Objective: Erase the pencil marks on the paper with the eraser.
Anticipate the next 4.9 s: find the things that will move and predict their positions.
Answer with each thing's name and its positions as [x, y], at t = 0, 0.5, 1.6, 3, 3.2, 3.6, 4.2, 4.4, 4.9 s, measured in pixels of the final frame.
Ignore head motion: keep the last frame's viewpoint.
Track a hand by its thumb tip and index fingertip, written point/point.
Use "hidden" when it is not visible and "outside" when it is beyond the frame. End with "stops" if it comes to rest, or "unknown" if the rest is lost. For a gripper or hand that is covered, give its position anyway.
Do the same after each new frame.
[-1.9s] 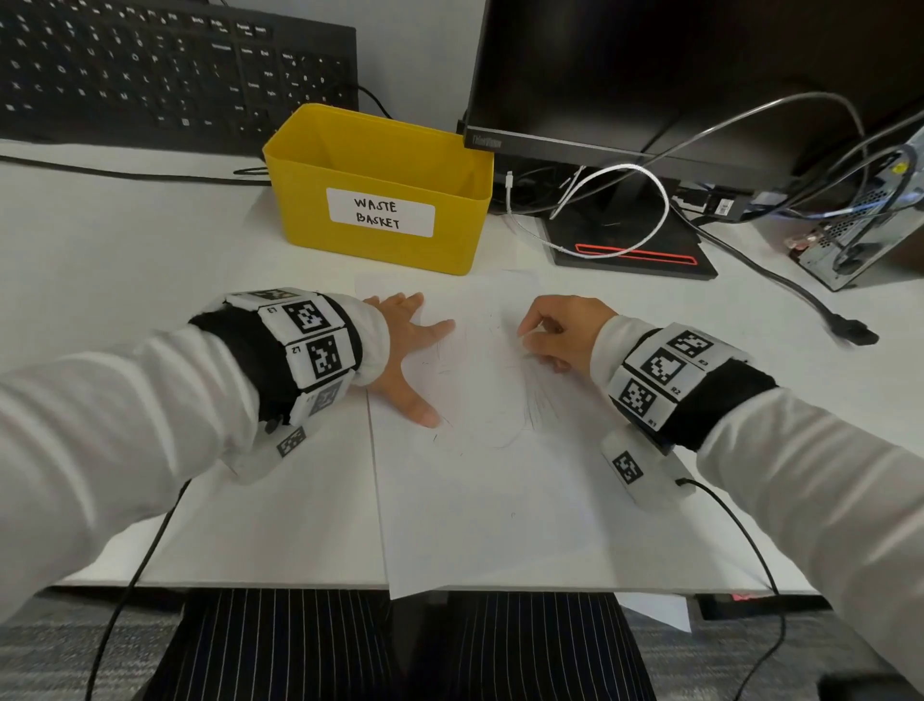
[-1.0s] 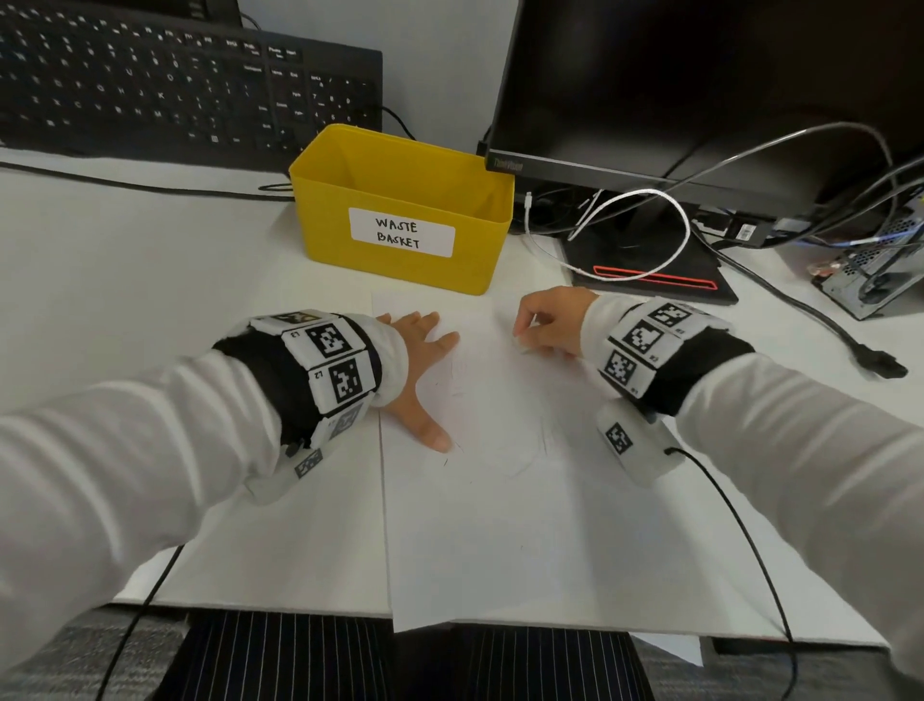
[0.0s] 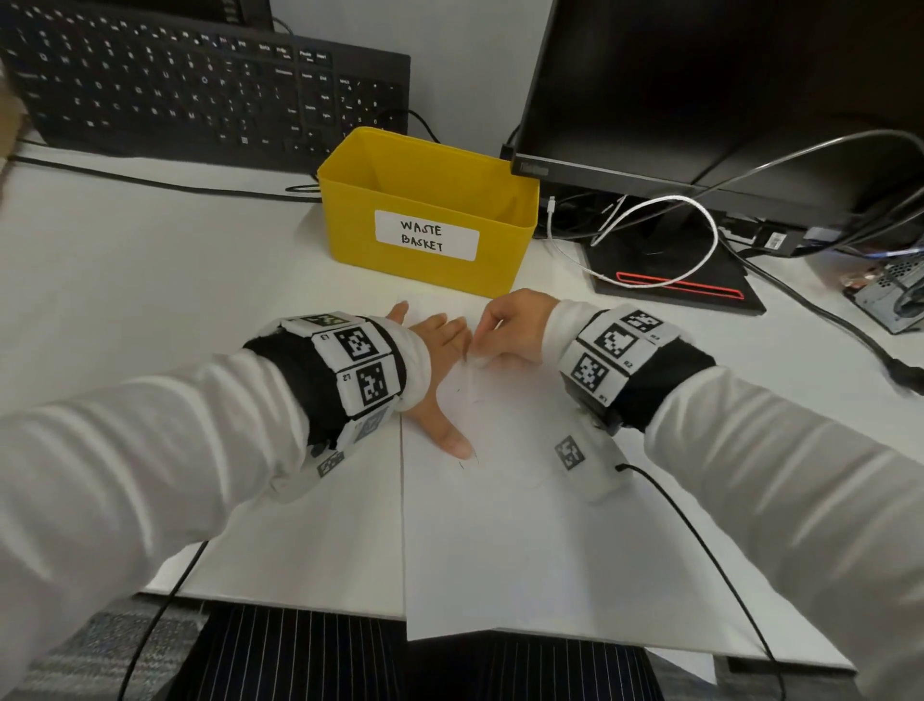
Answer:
small white eraser: [476, 357] [478, 357] hidden hidden hidden hidden hidden [512, 340] [509, 346]
left hand: [471, 450]/[470, 325] [473, 450]/[471, 325] [471, 453]/[468, 326] [468, 452]/[466, 325] [466, 451]/[465, 324] [466, 451]/[464, 323] [465, 453]/[466, 326] [470, 452]/[481, 334] [477, 418]/[483, 331]
right hand: [473, 353]/[483, 352] [475, 359]/[481, 355] [479, 383]/[484, 380] [486, 364]/[492, 364] [492, 360]/[497, 359] [494, 349]/[502, 346] [493, 377]/[509, 375] [500, 331]/[518, 337] [497, 345]/[507, 338]

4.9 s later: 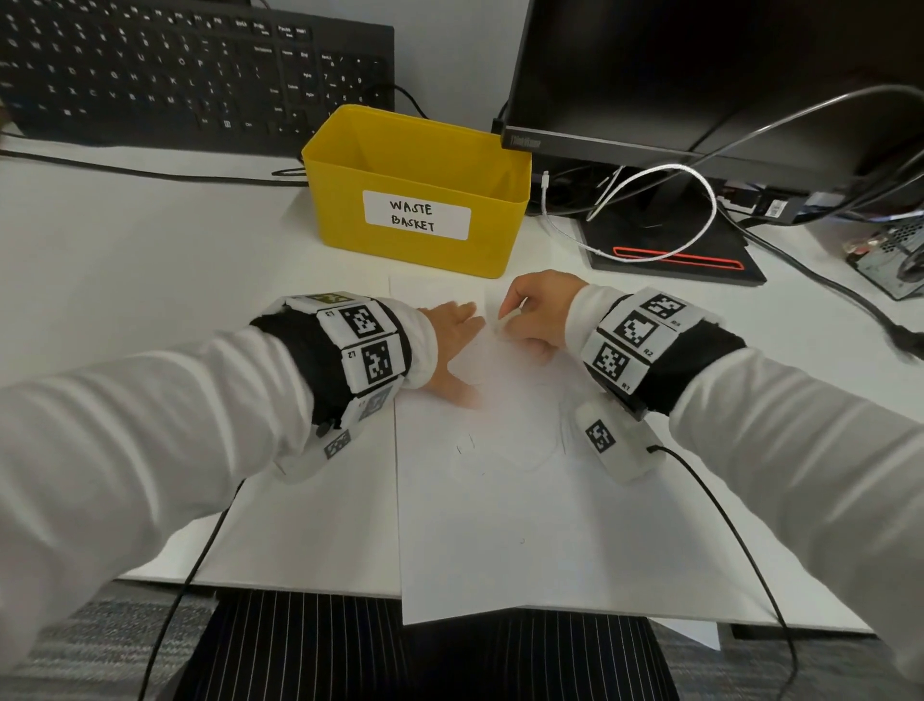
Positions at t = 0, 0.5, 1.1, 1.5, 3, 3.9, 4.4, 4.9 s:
right hand: [493, 325]/[502, 318] [505, 341]/[504, 345] [501, 335]/[502, 330] [508, 340]/[509, 338] [525, 339]/[516, 341] [542, 358]/[533, 356] [547, 366]/[535, 363] [541, 358]/[533, 352]

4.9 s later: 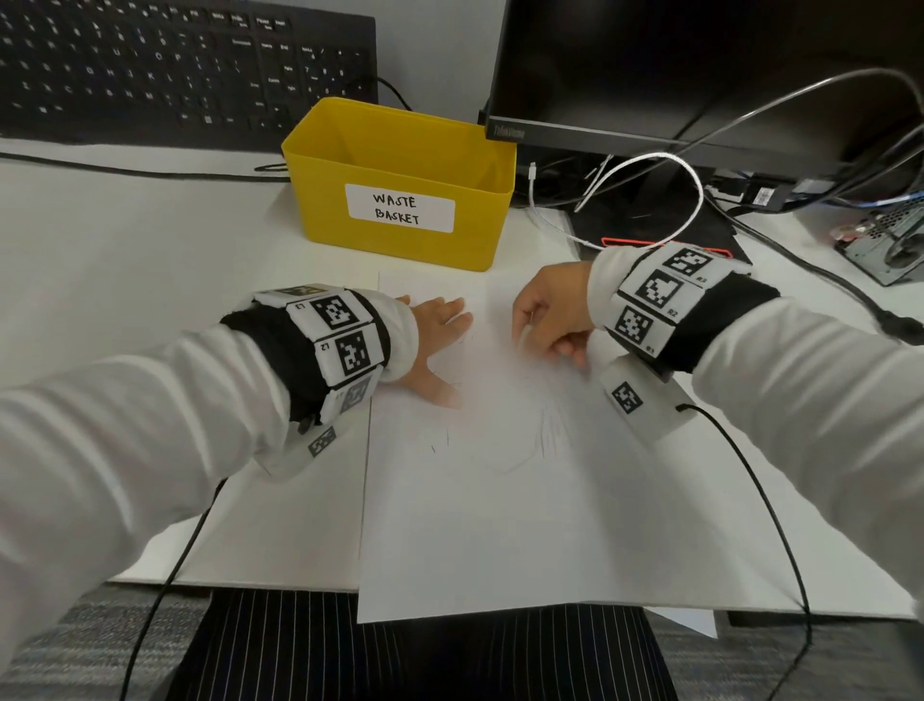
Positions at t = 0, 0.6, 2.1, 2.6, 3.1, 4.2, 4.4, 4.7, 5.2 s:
small white eraser: hidden [523, 330] [509, 334] [507, 345] [511, 352] [458, 359] [447, 360] [532, 348] [494, 354]
left hand: [451, 399]/[466, 306] [452, 401]/[466, 307] [464, 389]/[465, 308] [448, 406]/[446, 301] [450, 403]/[452, 307] [462, 408]/[454, 300] [459, 411]/[460, 320] [461, 407]/[453, 299] [458, 399]/[458, 307]
right hand: [529, 350]/[521, 344] [524, 344]/[515, 336] [518, 340]/[489, 341] [513, 342]/[502, 338] [515, 349]/[505, 349] [510, 365]/[509, 357] [449, 374]/[449, 367] [528, 366]/[530, 361] [522, 348]/[516, 347]

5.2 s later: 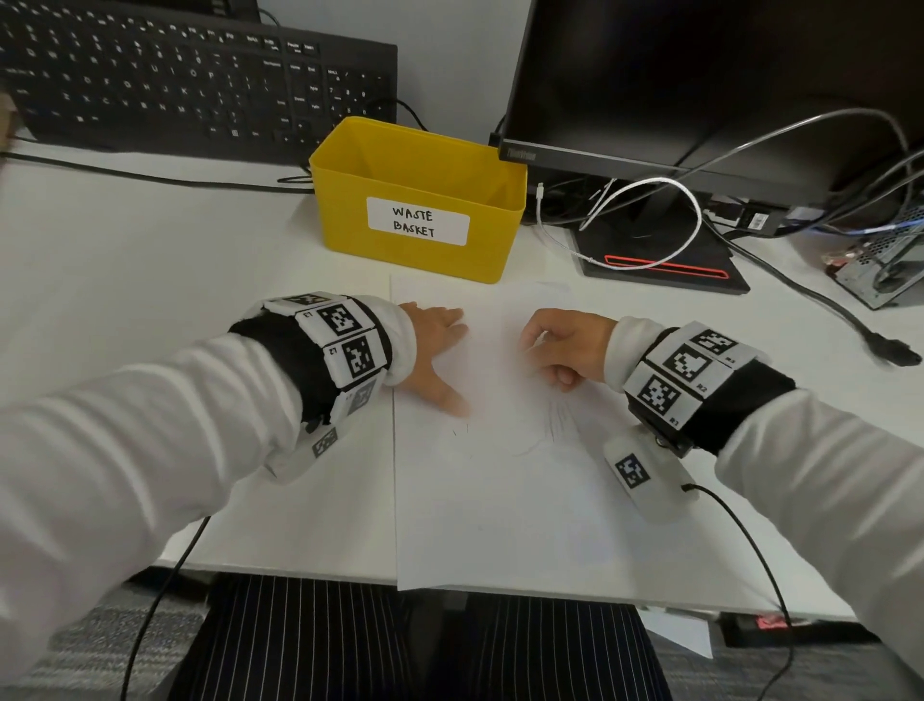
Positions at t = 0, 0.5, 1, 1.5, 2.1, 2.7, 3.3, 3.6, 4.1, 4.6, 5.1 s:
small white eraser: [504, 361] [466, 366] [468, 375] [470, 364] [477, 375] [477, 370] [477, 366] [477, 363] [487, 336] [481, 380] [482, 366]
left hand: [468, 404]/[469, 316] [464, 415]/[471, 324] [464, 414]/[469, 322] [464, 413]/[472, 320] [464, 415]/[470, 321] [465, 413]/[471, 318] [468, 413]/[470, 326] [480, 407]/[482, 333] [474, 407]/[481, 322] [472, 409]/[480, 332] [472, 409]/[480, 334]
right hand: [529, 357]/[524, 355] [463, 371]/[461, 373] [466, 373]/[461, 370] [469, 361]/[467, 360] [470, 371]/[474, 373] [474, 364]/[474, 363] [468, 357]/[470, 349] [472, 363]/[473, 346] [478, 341]/[475, 334] [470, 371]/[463, 359] [471, 359]/[466, 347]

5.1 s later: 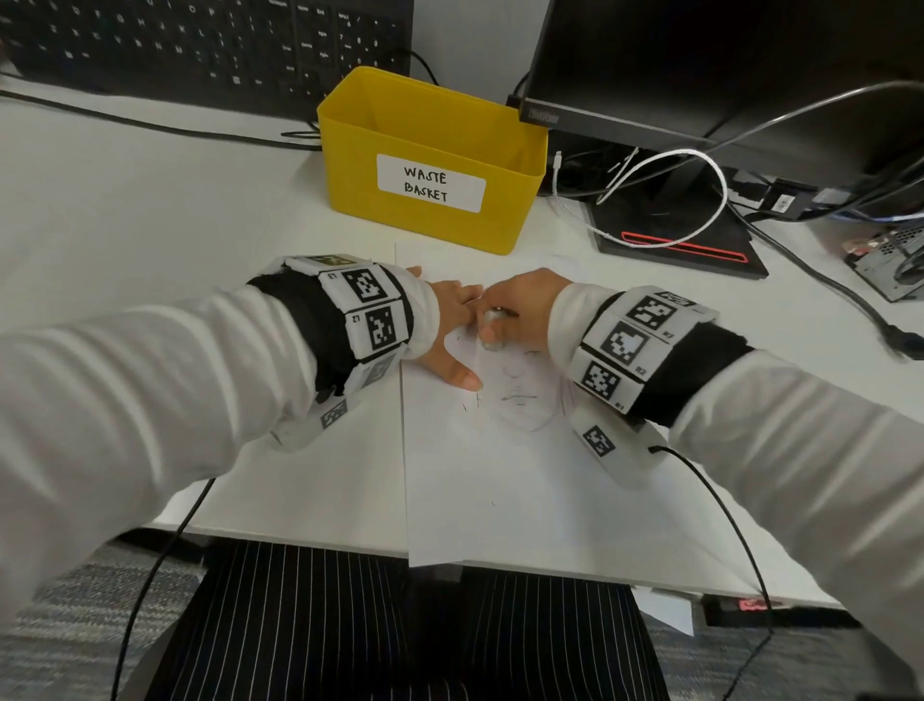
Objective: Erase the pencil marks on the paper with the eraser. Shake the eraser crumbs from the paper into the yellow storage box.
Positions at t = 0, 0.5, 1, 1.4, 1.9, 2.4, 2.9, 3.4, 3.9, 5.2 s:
white paper sheet with pencil sketch: [511, 396] [511, 396] [511, 396] [511, 396] [511, 396] [511, 396] [511, 396] [518, 406] [492, 397] [354, 51]
small white eraser: [492, 340] [509, 326] [526, 312] [540, 301] [538, 327] [603, 313] [628, 320] [652, 327] stops
left hand: [479, 384]/[490, 308] [478, 382]/[488, 306] [478, 382]/[490, 300] [483, 381]/[484, 298] [491, 297]/[474, 294] [450, 296]/[450, 258] [427, 317]/[398, 274] [436, 356]/[397, 288] [361, 350]/[374, 288] [196, 36]/outside
right hand: [481, 332]/[475, 319] [479, 325]/[477, 317] [483, 340]/[474, 326] [538, 293]/[534, 298] [532, 331]/[525, 332] [591, 297]/[605, 315] [660, 322]/[664, 301] [613, 417]/[620, 368] [607, 415]/[610, 383] [539, 119]/[533, 120]

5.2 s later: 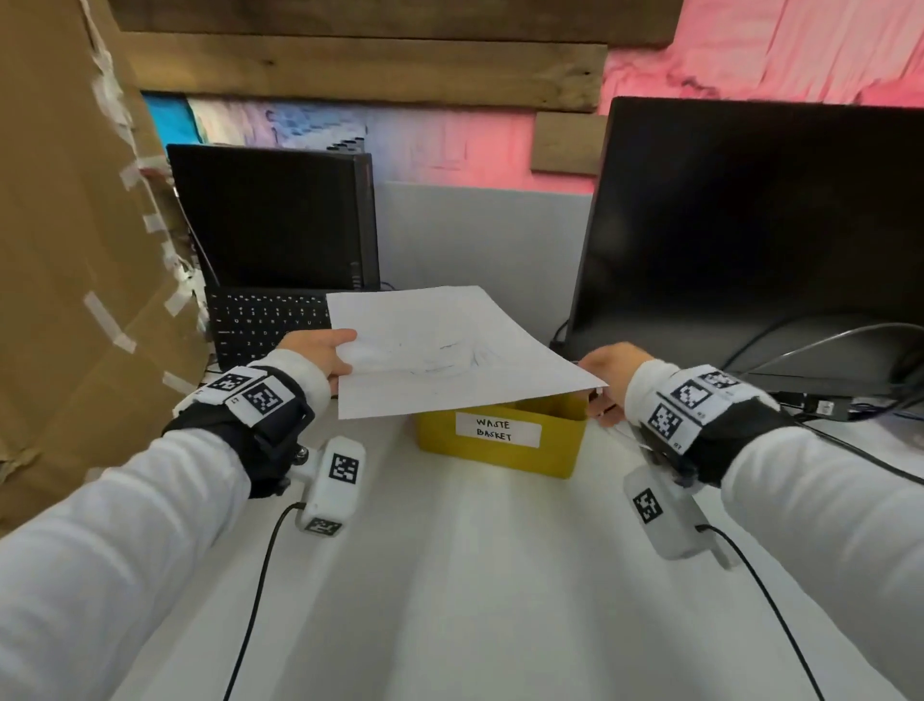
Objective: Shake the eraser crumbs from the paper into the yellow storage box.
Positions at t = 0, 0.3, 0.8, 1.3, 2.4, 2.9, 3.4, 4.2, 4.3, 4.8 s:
white paper sheet with pencil sketch: [440, 351] [446, 348] [460, 369] [484, 370] [510, 374] [509, 362] [515, 357] [523, 345] [517, 348] [504, 350]
yellow box labeled waste basket: [500, 428] [498, 429] [520, 510] [536, 530] stops
left hand: [345, 364]/[350, 333] [346, 369]/[352, 332] [363, 375]/[359, 338] [390, 374]/[397, 333] [440, 331]/[457, 316] [431, 330]/[450, 306] [440, 328]/[459, 293] [441, 318]/[460, 286] [439, 324]/[453, 288] [415, 317]/[436, 277]
right hand: [576, 386]/[572, 381] [562, 427]/[546, 416] [611, 514]/[580, 510] [580, 404]/[581, 396] [561, 312]/[530, 286] [533, 317]/[510, 291] [546, 307]/[512, 257] [509, 473]/[477, 482] [492, 366]/[448, 357] [542, 350]/[513, 340]

